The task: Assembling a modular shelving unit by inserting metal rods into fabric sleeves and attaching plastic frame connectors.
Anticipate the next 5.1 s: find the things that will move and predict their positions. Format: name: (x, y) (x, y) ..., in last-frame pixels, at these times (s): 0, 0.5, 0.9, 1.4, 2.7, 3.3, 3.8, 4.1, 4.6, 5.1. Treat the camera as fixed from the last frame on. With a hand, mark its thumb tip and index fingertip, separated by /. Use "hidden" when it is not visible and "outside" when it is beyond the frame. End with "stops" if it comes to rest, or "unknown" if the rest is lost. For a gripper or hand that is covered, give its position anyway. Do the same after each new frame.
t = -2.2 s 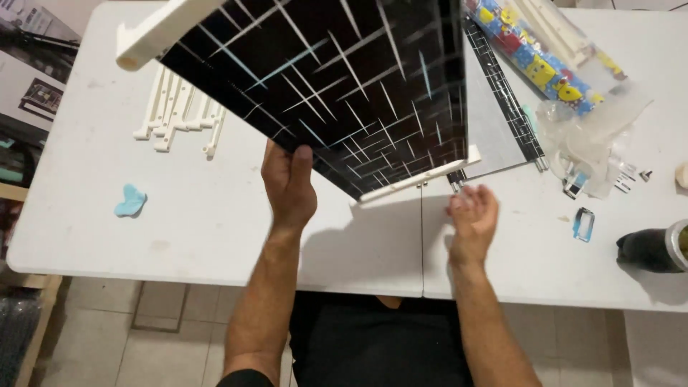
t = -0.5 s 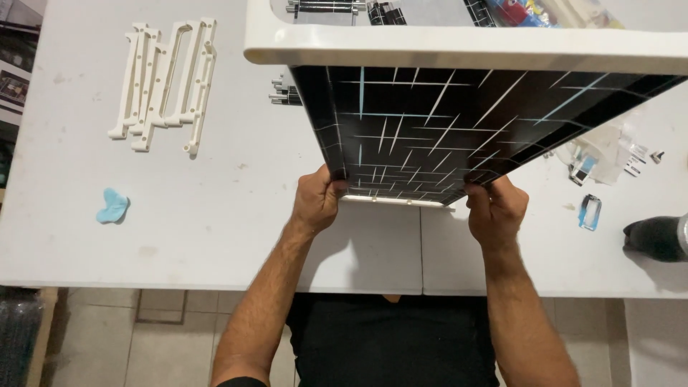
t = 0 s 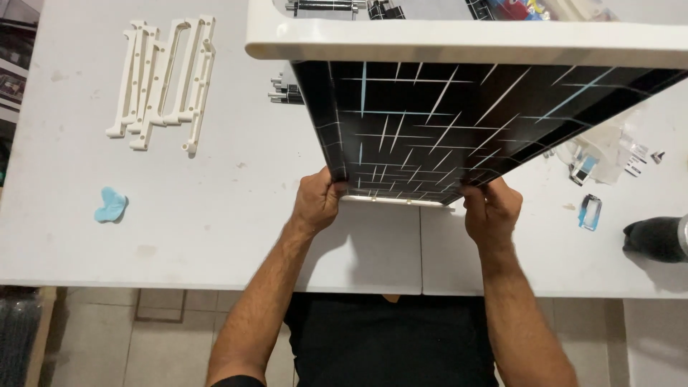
black patterned shelf with white end connectors: (425, 120) (427, 112) (428, 118) (428, 110) (484, 74) (584, 61) (574, 64) stops
black patterned fabric panel with metal rods: (490, 93) (490, 93) (490, 93) (490, 93) (490, 93) (490, 93) (490, 93) (462, 86) (453, 73) (384, 130)
left hand: (348, 185)/(342, 191) (353, 187)/(343, 190) (354, 189)/(348, 192) (352, 192)/(345, 195) (424, 231)/(422, 201) (412, 238)/(415, 223) (418, 238)/(417, 224) (304, 169)/(304, 158) (203, 154)/(188, 144) (181, 146)/(185, 139)
right hand: (463, 184)/(469, 194) (444, 189)/(453, 196) (444, 195)/(451, 199) (436, 194)/(445, 200) (484, 210)/(474, 211) (611, 147)/(598, 146) (468, 201)/(487, 181) (452, 174)/(462, 160) (493, 151)/(501, 144) (477, 215)/(476, 209)

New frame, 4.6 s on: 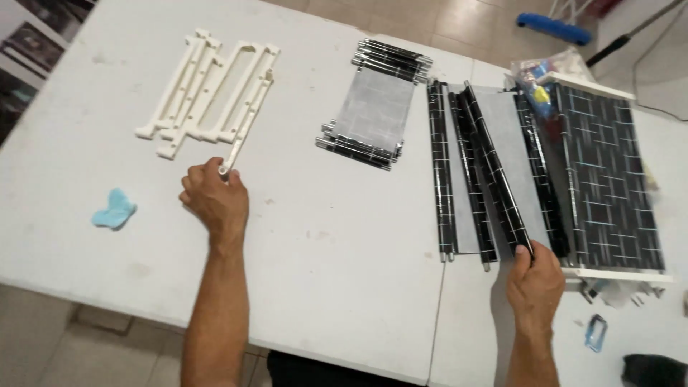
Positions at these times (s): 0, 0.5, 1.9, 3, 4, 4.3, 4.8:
black patterned fabric panel with metal rods: (513, 172) (449, 207) (354, 264) (339, 271) (341, 271) (341, 254) (355, 260)
white plastic frame connector: (247, 121) (256, 113) (538, 359) (471, 324) (460, 310) (449, 295) (456, 286)
left hand: (233, 175)/(222, 162) (226, 171)/(228, 163) (442, 261)/(444, 248) (438, 247)/(436, 251) (440, 242)/(436, 251) (441, 232)/(445, 227) (431, 341)/(425, 340)
right hand: (525, 249)/(530, 243) (507, 315)/(504, 307) (581, 329)/(540, 303) (474, 280)/(476, 246) (466, 265)/(472, 232) (452, 296)/(482, 262) (439, 356)/(456, 321)

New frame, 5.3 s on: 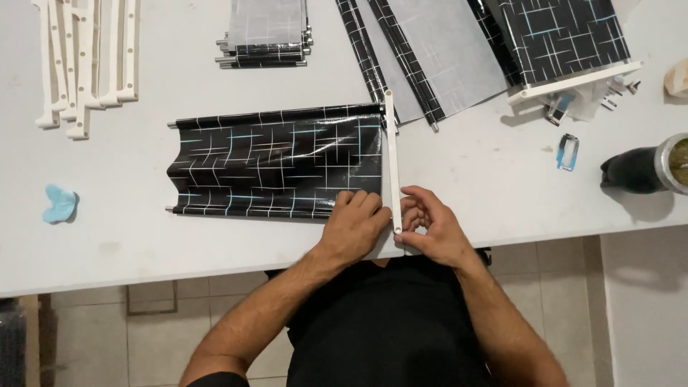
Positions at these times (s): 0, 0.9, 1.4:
black patterned fabric panel with metal rods: (279, 163) (265, 187) (262, 199)
white plastic frame connector: (393, 162) (377, 158) (373, 158)
right hand: (396, 239)/(404, 189) (396, 230)/(400, 195) (400, 225)/(400, 197)

